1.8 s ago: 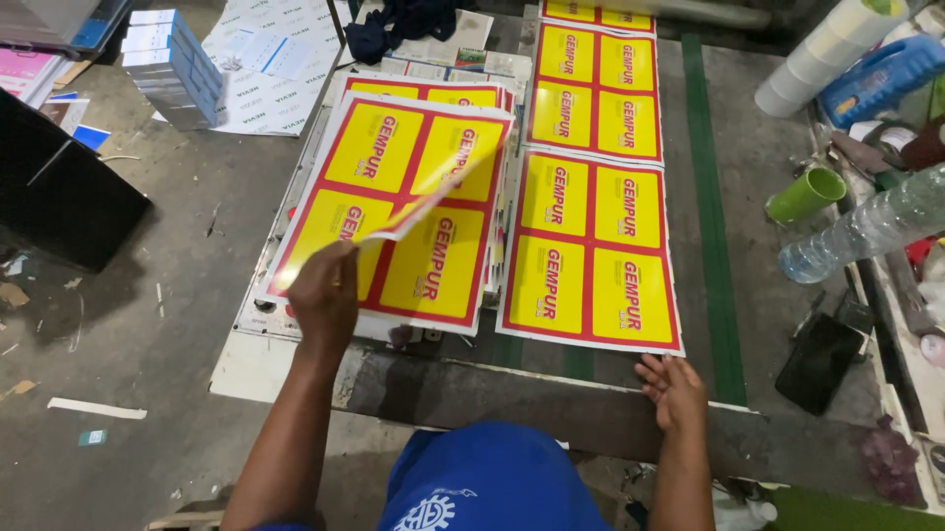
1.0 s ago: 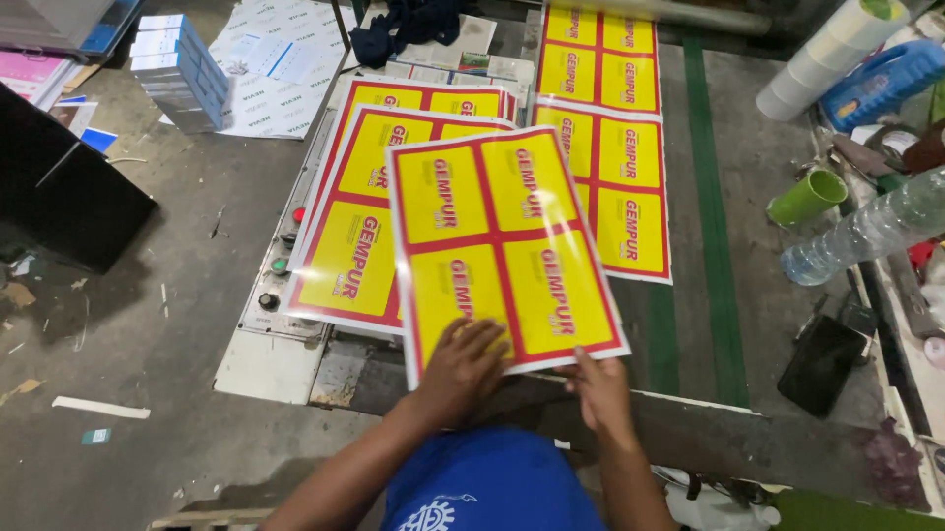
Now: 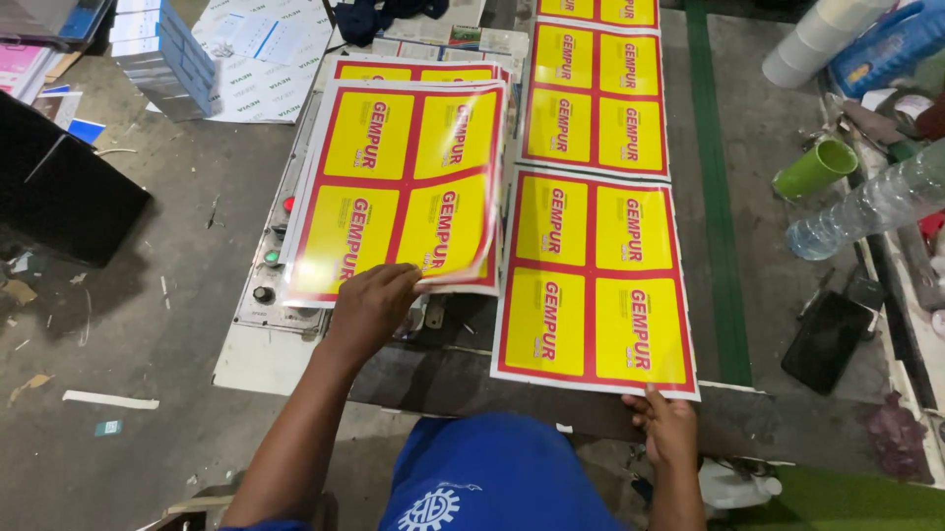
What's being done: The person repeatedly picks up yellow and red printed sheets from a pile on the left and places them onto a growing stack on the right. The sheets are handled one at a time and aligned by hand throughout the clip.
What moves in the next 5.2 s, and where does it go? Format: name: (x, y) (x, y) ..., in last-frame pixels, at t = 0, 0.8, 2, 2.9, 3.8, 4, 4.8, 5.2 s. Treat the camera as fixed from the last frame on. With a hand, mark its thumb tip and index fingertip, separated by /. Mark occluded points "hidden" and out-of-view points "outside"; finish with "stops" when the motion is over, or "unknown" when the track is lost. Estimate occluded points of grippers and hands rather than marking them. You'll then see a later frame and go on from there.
yellow and red printed sheet: (594, 276) (591, 28) stops
yellow and red printed sheet: (403, 187) (455, 200) (604, 304) (592, 124) stops
yellow and red printed sheet: hidden (338, 237) (405, 203) (402, 212) (591, 274) (609, 287) (593, 261) (590, 64)
yellow and red printed sheet: hidden hidden hidden (403, 164) (403, 164) (403, 164) (415, 190) (414, 201)
left hand: (423, 288)/(417, 275) (493, 340)/(501, 313) (414, 277)/(414, 261) (422, 294)/(425, 269) (444, 292)/(419, 254) (427, 287)/(420, 263) (422, 268)/(417, 260) (445, 303)/(447, 286)
right hand: (651, 386)/(652, 376) (581, 348)/(583, 331) (667, 405)/(667, 396) (655, 339)/(648, 333) (651, 375)/(650, 368) (671, 390)/(670, 382) (653, 355)/(652, 350) (634, 358)/(629, 346)

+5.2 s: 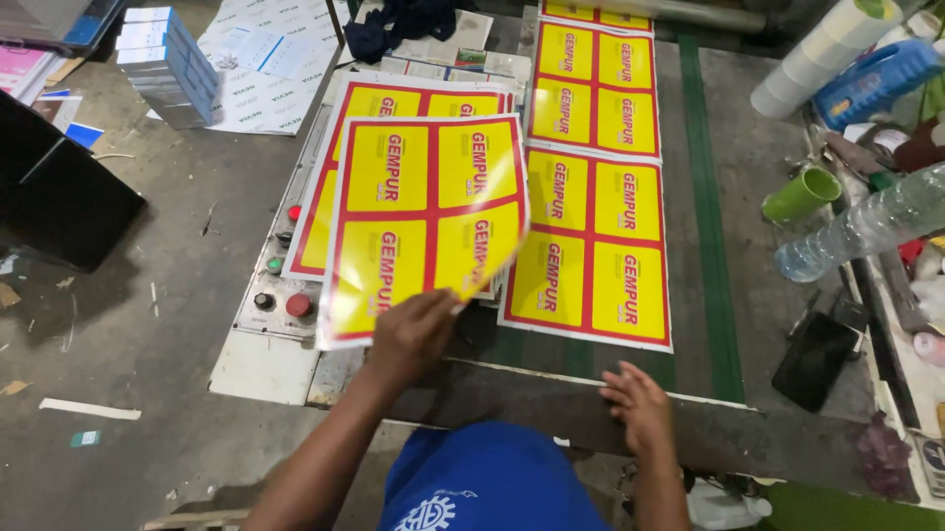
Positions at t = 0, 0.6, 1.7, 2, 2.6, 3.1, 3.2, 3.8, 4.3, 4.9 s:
yellow and red printed sheet: (428, 214) (506, 264) (594, 294) (595, 264) (602, 145) stops
yellow and red printed sheet: (384, 106) (384, 106) (416, 189) (420, 197) (476, 245) (576, 281) (589, 290) (594, 307) (588, 266) (644, 17)
yellow and red printed sheet: hidden hidden hidden hidden (410, 163) (410, 163) (410, 163) (426, 175) (406, 188) (456, 223)
left hand: (451, 315)/(454, 298) (510, 347)/(510, 326) (431, 275)/(425, 273) (430, 280)/(425, 275) (533, 370)/(532, 348) (457, 303)/(439, 268) (450, 310)/(433, 274) (434, 282)/(431, 275) (415, 275)/(410, 267) (512, 363)/(518, 329)
right hand: (632, 375)/(627, 363) (588, 365)/(588, 355) (642, 409)/(641, 402) (644, 364)/(642, 361) (553, 360)/(543, 353) (641, 391)/(646, 381) (657, 402)/(658, 396) (661, 420)/(663, 414) (652, 362)/(652, 355) (558, 363)/(550, 347)

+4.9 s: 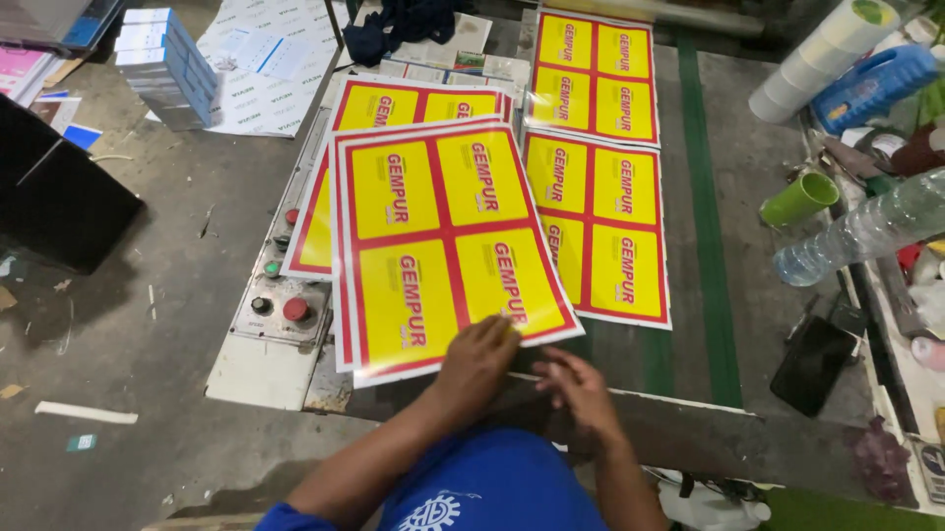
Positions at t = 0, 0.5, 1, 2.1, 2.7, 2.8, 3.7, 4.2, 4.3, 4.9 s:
yellow and red printed sheet: (450, 239) (535, 232) (497, 213) (633, 228) (617, 172) (632, 48) stops
yellow and red printed sheet: (421, 243) (413, 233) (398, 229) (419, 209) (414, 209) (415, 208) (570, 246) (596, 252) (594, 242) (617, 48)
yellow and red printed sheet: (406, 109) (406, 109) (406, 109) (406, 109) (406, 109) (406, 109) (406, 109) (412, 179) (411, 178) (452, 215)
left hand: (510, 369)/(515, 335) (485, 337)/(475, 305) (468, 324)/(453, 295) (405, 326)/(413, 296) (398, 310)/(402, 282) (397, 311)/(403, 279) (466, 315)/(447, 277) (429, 289)/(430, 277) (429, 284)/(428, 274) (488, 339)/(491, 321)
right hand: (555, 368)/(547, 352) (616, 361)/(612, 353) (540, 352)/(513, 355) (651, 342)/(651, 338) (619, 267)/(616, 263) (618, 268)/(611, 268) (622, 354)/(619, 350) (634, 356)/(632, 352) (629, 340)/(627, 334) (565, 347)/(561, 336)

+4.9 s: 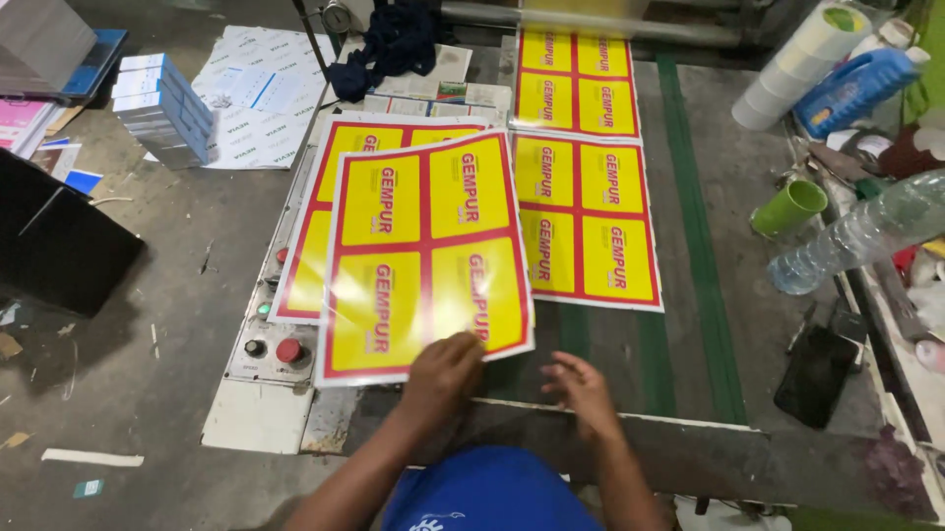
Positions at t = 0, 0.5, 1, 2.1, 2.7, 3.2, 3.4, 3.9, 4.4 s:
yellow and red printed sheet: (428, 251) (505, 293) (606, 323) (593, 182) stops
yellow and red printed sheet: (340, 184) (340, 184) (404, 223) (466, 292) (574, 324) (603, 345) (596, 331) (590, 276) (590, 276)
yellow and red printed sheet: hidden hidden hidden (399, 217) (399, 217) (414, 231) (415, 237) (409, 253) (474, 301)
left hand: (479, 366)/(480, 348) (472, 356)/(474, 335) (414, 334)/(422, 312) (522, 400)/(519, 378) (450, 343)/(424, 298) (413, 319)/(412, 311) (414, 313)/(406, 309) (410, 326)/(407, 319) (538, 414)/(532, 392)
right hand: (560, 368)/(556, 356) (594, 390)/(592, 381) (674, 440)/(671, 432) (548, 396)/(541, 382) (654, 424)/(653, 421) (670, 450)/(669, 442) (649, 422)/(646, 417) (636, 396)/(634, 386) (550, 389)/(541, 383)

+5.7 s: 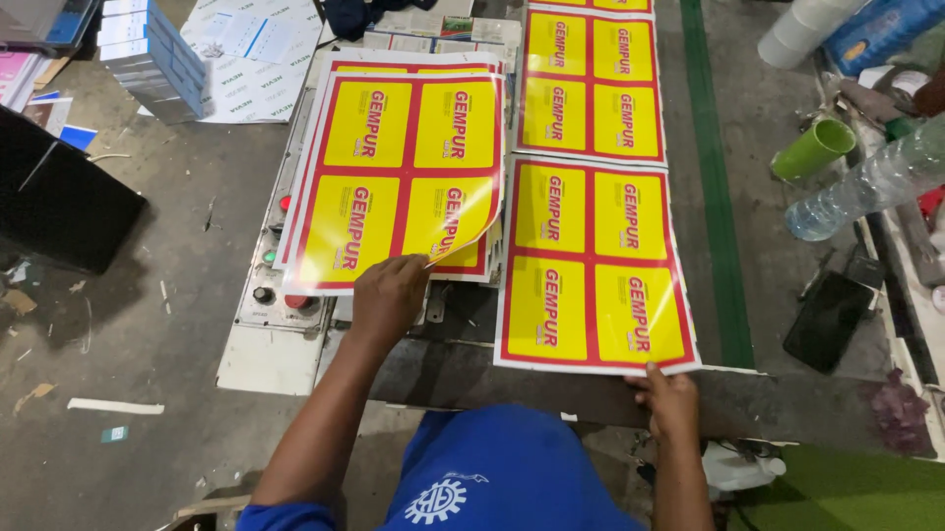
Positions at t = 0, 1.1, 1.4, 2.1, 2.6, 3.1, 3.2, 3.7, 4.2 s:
yellow and red printed sheet: (592, 261) (591, 26) stops
yellow and red printed sheet: (406, 176) (492, 241) (568, 257) (595, 287) (590, 239) (590, 190) stops
yellow and red printed sheet: hidden (385, 155) (385, 155) (402, 169) (401, 178) (463, 229) (478, 237) (588, 264) (605, 292)
yellow and red printed sheet: hidden hidden hidden hidden hidden (387, 149) (387, 149) (387, 149) (410, 165)
left hand: (428, 271)/(424, 261) (496, 324)/(493, 306) (440, 287)/(421, 250) (422, 270)/(416, 264) (405, 262)/(397, 255) (525, 354)/(523, 333) (537, 361)/(534, 341) (446, 299)/(425, 252) (417, 273)/(416, 266)
right hand: (650, 364)/(650, 358) (594, 350)/(588, 341) (652, 375)/(649, 366) (669, 407)/(666, 401) (664, 351)/(664, 345) (556, 362)/(550, 344) (553, 352)/(543, 348) (651, 375)/(650, 370) (673, 408)/(670, 401)

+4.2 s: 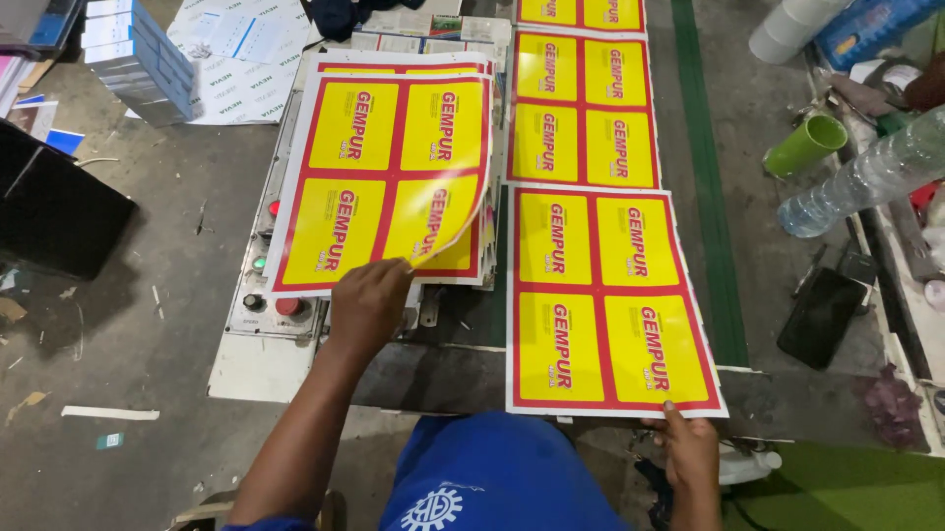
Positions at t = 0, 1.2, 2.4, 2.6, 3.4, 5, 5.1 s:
yellow and red printed sheet: (600, 292) (578, 99) (578, 99) (578, 99) (578, 99) hidden hidden
yellow and red printed sheet: (391, 177) (445, 239) (592, 296) (585, 278) (450, 94) stops
yellow and red printed sheet: hidden (353, 143) (390, 177) (396, 179) (451, 233) (599, 260) (597, 264)
left hand: (408, 277)/(407, 270) (524, 357)/(523, 334) (404, 272)/(402, 261) (416, 271)/(409, 266) (510, 350)/(508, 334) outside outside/(341, 527)
right hand: (669, 405)/(667, 398) (555, 354)/(546, 348) (668, 408)/(667, 403) (656, 392)/(653, 388) (566, 355)/(561, 339) (657, 381)/(658, 373) (658, 380)/(658, 372)

